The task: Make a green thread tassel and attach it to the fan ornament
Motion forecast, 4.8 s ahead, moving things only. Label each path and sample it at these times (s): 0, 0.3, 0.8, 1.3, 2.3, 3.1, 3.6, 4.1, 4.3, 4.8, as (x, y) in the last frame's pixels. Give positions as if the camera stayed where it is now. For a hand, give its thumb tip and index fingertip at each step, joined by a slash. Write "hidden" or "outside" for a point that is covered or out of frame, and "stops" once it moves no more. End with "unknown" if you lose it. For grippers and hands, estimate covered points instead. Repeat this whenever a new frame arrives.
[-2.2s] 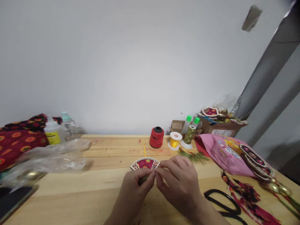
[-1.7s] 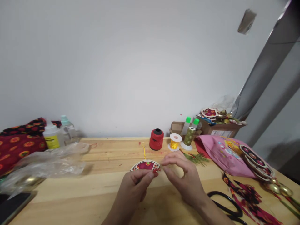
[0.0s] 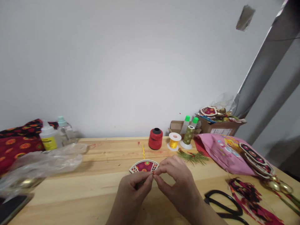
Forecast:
small red fabric scrap: (153, 173) (153, 171) (153, 171) (154, 172) (154, 173) (156, 175) (157, 177) stops
left hand: (155, 176)/(156, 188) (153, 171)/(157, 177) (155, 171)/(156, 185) (154, 172)/(158, 180) (155, 173)/(153, 190) (156, 174)/(157, 187) (158, 175)/(159, 188) (157, 175)/(160, 185) (157, 174)/(158, 185) (158, 175)/(158, 189)

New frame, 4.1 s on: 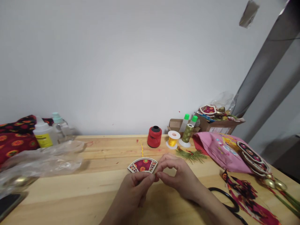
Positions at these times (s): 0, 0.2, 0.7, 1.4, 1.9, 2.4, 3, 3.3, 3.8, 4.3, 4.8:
small red fabric scrap: (156, 177) (155, 177) (155, 177) (155, 177) (156, 178) (158, 180) (156, 176) (154, 174) (153, 172) (154, 173) (152, 170)
left hand: (156, 174)/(159, 183) (155, 172)/(157, 183) (157, 174)/(157, 187) (154, 172)/(155, 183) (156, 177)/(157, 186) (158, 179)/(161, 188) (157, 175)/(157, 188) (154, 172)/(152, 187) (155, 174)/(157, 184) (157, 176)/(159, 178) (152, 169)/(154, 176)
right hand: (158, 174)/(156, 179) (157, 173)/(154, 178) (158, 174)/(155, 177) (157, 174)/(154, 177) (158, 177)/(155, 177) (161, 177)/(160, 174) (158, 174)/(156, 173) (155, 177)/(153, 174) (154, 169)/(155, 174) (153, 171)/(154, 175) (159, 169)/(156, 170)

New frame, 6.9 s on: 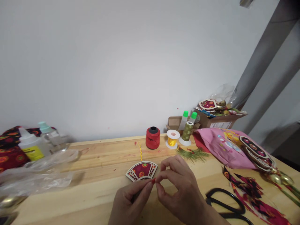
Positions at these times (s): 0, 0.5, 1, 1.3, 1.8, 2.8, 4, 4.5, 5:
left hand: (154, 186)/(157, 179) (155, 184)/(158, 182) (154, 185)/(158, 179) (155, 187)/(160, 180) (154, 187)/(160, 189) (151, 185)/(155, 178) (151, 181)/(156, 181) (152, 181)/(156, 181) (150, 181)/(152, 196)
right hand: (162, 181)/(159, 183) (159, 180)/(155, 182) (161, 179)/(157, 182) (160, 180)/(159, 187) (160, 179)/(161, 190) (157, 184)/(152, 180) (155, 181)/(151, 180) (155, 179)/(150, 180) (154, 180)/(154, 184)

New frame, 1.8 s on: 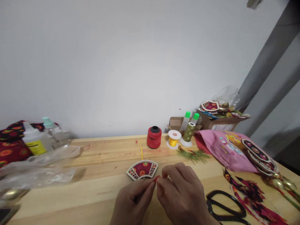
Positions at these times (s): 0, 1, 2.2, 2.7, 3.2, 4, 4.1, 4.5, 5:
small red fabric scrap: (156, 179) (153, 179) (152, 179) (152, 179) (152, 181) (150, 179) stops
left hand: (155, 186)/(161, 188) (153, 184)/(156, 177) (153, 180)/(157, 179) (154, 180)/(157, 180) (151, 180)/(153, 195) (150, 177)/(150, 190) (148, 175)/(148, 187) (148, 175)/(152, 181) (149, 177)/(149, 186)
right hand: (162, 178)/(163, 189) (158, 183)/(153, 179) (156, 179)/(152, 179) (157, 178)/(151, 178) (156, 178)/(155, 183) (159, 178)/(155, 182) (159, 178)/(155, 179) (157, 182)/(154, 178) (158, 180)/(155, 177)

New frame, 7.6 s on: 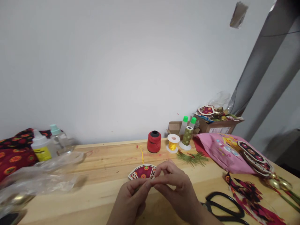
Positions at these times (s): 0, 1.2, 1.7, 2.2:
black scissors: (221, 209) (186, 203) (163, 194) (169, 193)
left hand: (153, 180)/(155, 190) (142, 175)/(143, 186) (142, 177)/(144, 187) (142, 177)/(139, 189)
right hand: (154, 184)/(149, 185) (178, 202)/(170, 192) (163, 207)/(166, 183) (165, 200)/(169, 190)

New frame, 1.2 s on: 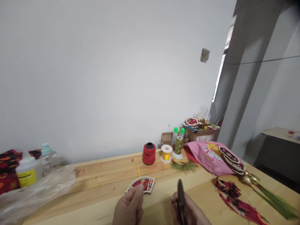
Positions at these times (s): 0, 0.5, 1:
black scissors: (181, 203) (162, 200) (167, 198)
right hand: (175, 205)/(168, 198) (162, 215)/(164, 190) (164, 208)/(167, 197)

